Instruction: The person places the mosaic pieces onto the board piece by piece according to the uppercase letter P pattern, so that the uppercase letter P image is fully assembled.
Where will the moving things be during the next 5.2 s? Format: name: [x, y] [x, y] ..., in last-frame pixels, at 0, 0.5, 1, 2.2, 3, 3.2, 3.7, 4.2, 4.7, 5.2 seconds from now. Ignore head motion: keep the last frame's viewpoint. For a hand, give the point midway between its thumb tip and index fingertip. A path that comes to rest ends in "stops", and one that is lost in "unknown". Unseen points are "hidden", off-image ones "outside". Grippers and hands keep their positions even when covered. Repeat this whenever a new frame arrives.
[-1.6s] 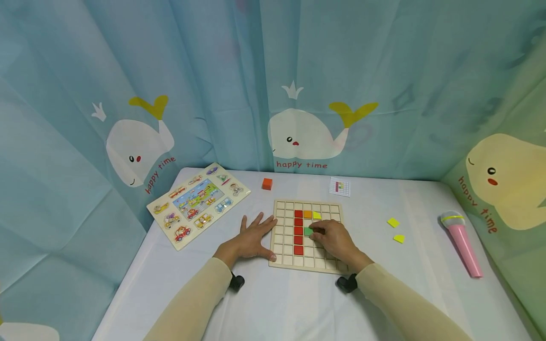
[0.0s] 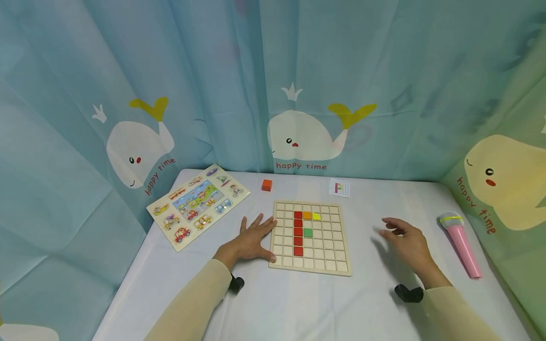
yellow quarter-circle tile: hidden [398, 239] [388, 241] [386, 237] [350, 219] [340, 218] [325, 225] [317, 232] stops
right hand: [392, 225] [411, 238] [404, 241] [397, 239] [361, 220] [352, 218] [335, 225] [328, 233] stops

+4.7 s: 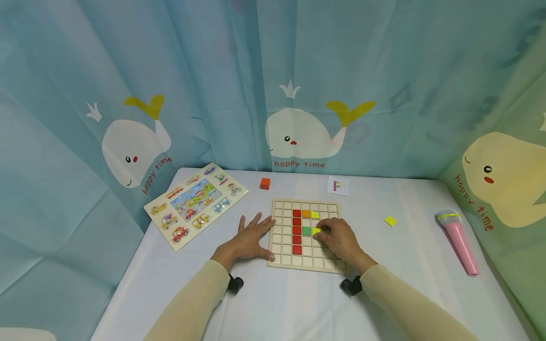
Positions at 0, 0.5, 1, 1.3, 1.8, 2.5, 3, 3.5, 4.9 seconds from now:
yellow square tile: [391, 222] [391, 222] [391, 222] [391, 222] [391, 222] [389, 222] [389, 223] [388, 217] [338, 210]
right hand: [327, 232] [327, 228] [360, 215] [390, 213] [407, 223] [405, 224] [405, 225] [403, 220] [353, 210]

